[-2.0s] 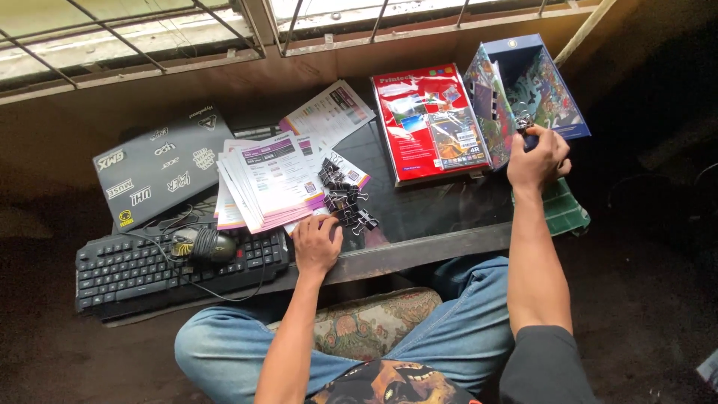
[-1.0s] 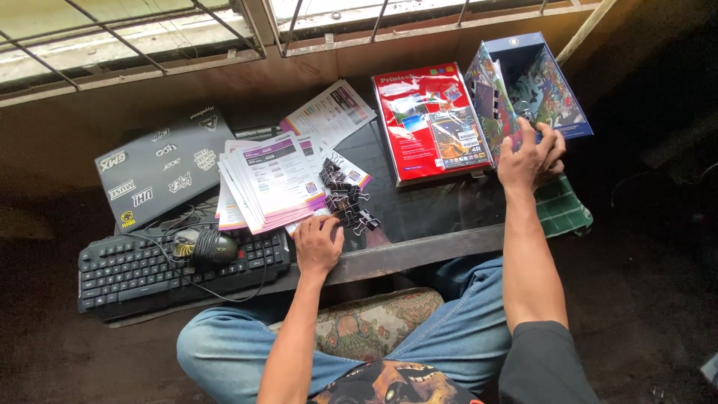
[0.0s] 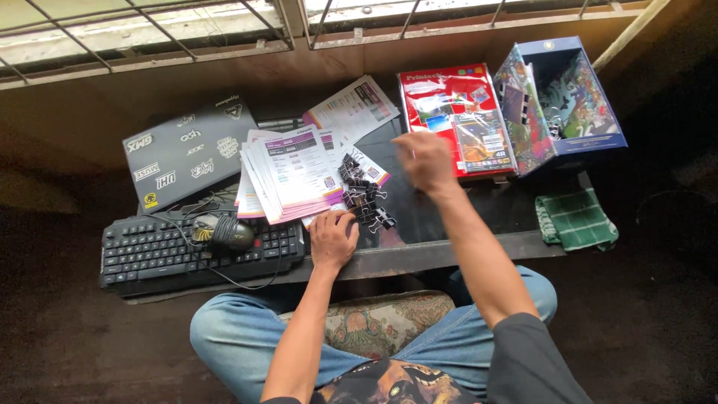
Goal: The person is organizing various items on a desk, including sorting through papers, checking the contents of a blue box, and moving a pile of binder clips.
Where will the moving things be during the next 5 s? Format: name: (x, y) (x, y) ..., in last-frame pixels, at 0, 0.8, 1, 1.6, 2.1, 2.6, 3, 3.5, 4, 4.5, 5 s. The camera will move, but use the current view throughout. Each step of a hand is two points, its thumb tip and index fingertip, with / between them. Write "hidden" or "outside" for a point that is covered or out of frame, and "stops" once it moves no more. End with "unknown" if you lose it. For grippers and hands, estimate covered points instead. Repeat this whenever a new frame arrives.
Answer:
black binder clip: (350, 163) (409, 129) (486, 113) (553, 127) hidden hidden hidden hidden hidden hidden hidden
black binder clip: hidden hidden hidden hidden hidden hidden (371, 189) (378, 185) (486, 162) (557, 125) (554, 124)
right hand: (399, 147)/(395, 140) (418, 135)/(416, 119) (486, 123)/(493, 104) (541, 140)/(560, 118) (529, 143)/(545, 125) (409, 177)/(405, 168) (380, 192)/(378, 185) (385, 195)/(383, 189) (477, 150)/(478, 141) (541, 143)/(579, 113) (513, 156)/(541, 129)

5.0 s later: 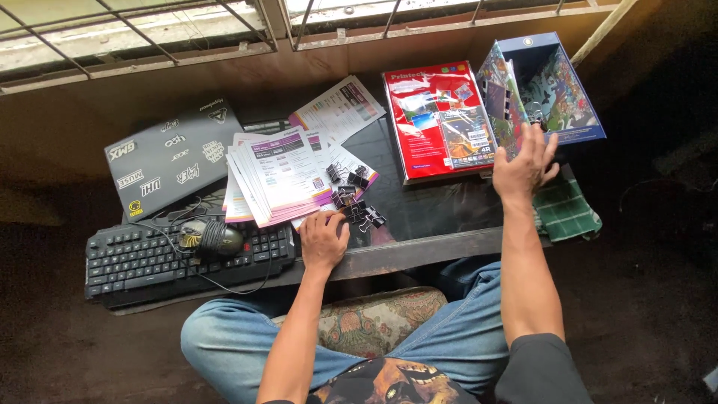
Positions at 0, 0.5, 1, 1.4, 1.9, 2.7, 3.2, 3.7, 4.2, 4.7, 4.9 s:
black binder clip: (361, 171) (361, 171) (361, 176) (370, 159) hidden hidden hidden hidden hidden hidden hidden
black binder clip: (357, 181) (357, 181) (357, 181) (357, 181) (357, 181) (357, 181) (353, 180) (380, 159) (473, 132) (529, 116) (537, 116)
right hand: (498, 151)/(524, 124) (406, 161)/(402, 147) (369, 180)/(359, 174) (372, 168)/(368, 158) (497, 128)/(495, 116) (452, 151)/(465, 134) (358, 178)/(359, 165) (394, 158)/(393, 154) (490, 130)/(491, 127) (550, 122)/(550, 124) (553, 122)/(553, 126)

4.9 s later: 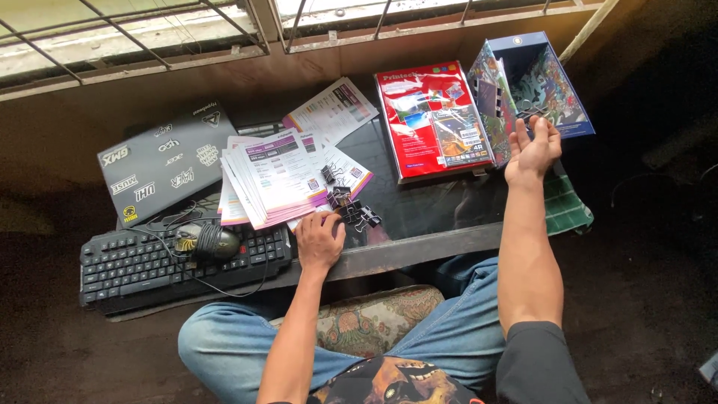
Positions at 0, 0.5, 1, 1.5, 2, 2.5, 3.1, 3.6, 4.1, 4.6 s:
black binder clip: (328, 174) (328, 174) (328, 174) (328, 174) (347, 163) (475, 110) hidden hidden hidden hidden
black binder clip: hidden hidden hidden hidden (342, 195) (342, 195) (342, 195) (342, 195) (342, 192) (368, 166)
right hand: (543, 119)/(543, 122) (535, 129)/(539, 125) (478, 133)/(478, 127) (340, 168)/(336, 162) (356, 162)/(349, 155) (484, 118)/(493, 98) (512, 134)/(534, 115) (446, 148)/(449, 135) (349, 187)/(337, 182) (379, 171)/(367, 158)

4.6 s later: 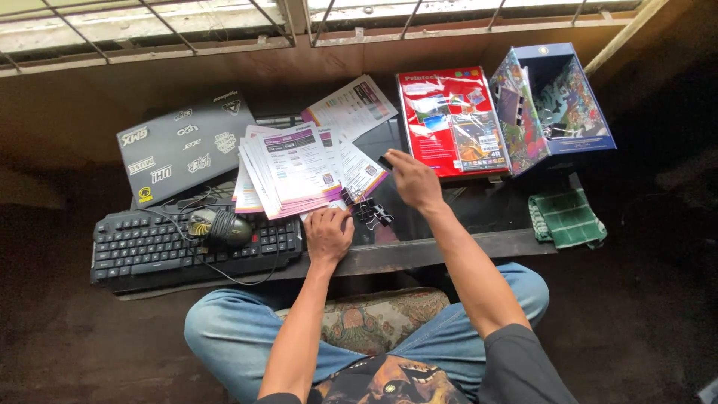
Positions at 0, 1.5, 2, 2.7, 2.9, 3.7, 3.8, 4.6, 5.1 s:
black binder clip: (383, 215) (384, 217) (418, 195) (554, 128) hidden hidden hidden hidden hidden
right hand: (395, 169)/(384, 155) (375, 223)/(375, 209) (429, 191)/(428, 186) (530, 152)/(561, 131) (520, 154)/(544, 135) (371, 203)/(369, 196) (371, 204)/(370, 198) (374, 221)/(377, 214) (382, 215)/(385, 210)

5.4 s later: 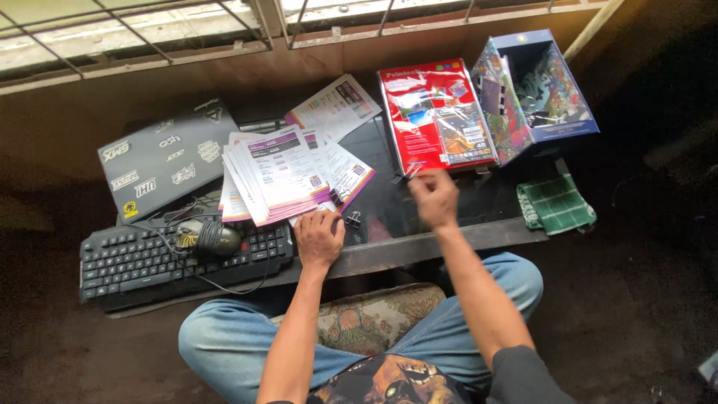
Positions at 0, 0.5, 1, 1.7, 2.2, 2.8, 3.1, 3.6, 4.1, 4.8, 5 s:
black binder clip: (353, 220) (353, 220) (353, 220) (360, 217) (431, 176) (533, 118) (532, 118) hidden hidden hidden hidden
right hand: (413, 180)/(417, 178) (522, 121)/(528, 116) (472, 153)/(472, 148) (358, 217)/(359, 212) (411, 172)/(409, 177) (524, 120)/(532, 111) (531, 119)/(531, 112) (480, 161)/(497, 142) (490, 138)/(490, 137) (498, 122)/(494, 119) (531, 99)/(525, 97)

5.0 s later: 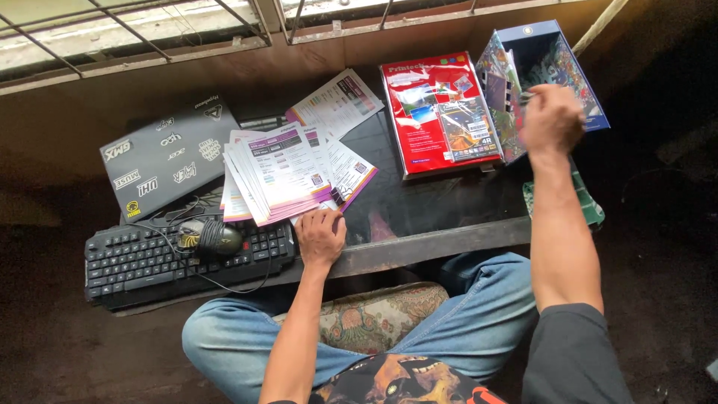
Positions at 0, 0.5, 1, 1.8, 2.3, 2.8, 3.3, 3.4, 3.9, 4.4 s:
blue patterned open box: (540, 88) (540, 88) (540, 88) (540, 88) (540, 88) (540, 88) (540, 88) (541, 89) (543, 88) (574, 77)
black binder clip: (525, 98) (540, 120) hidden hidden hidden hidden hidden hidden hidden hidden
black binder clip: (338, 198) (338, 198) (338, 198) (358, 176) (526, 110) (541, 117) hidden hidden hidden hidden
right hand: (537, 97)/(531, 94) (536, 115)/(537, 114) (449, 130)/(446, 127) (363, 178)/(366, 178) (544, 101)/(545, 103) (554, 116)/(555, 112) (526, 134)/(535, 123) (526, 133)/(535, 123) (527, 126)/(541, 124) (560, 124)/(574, 127)

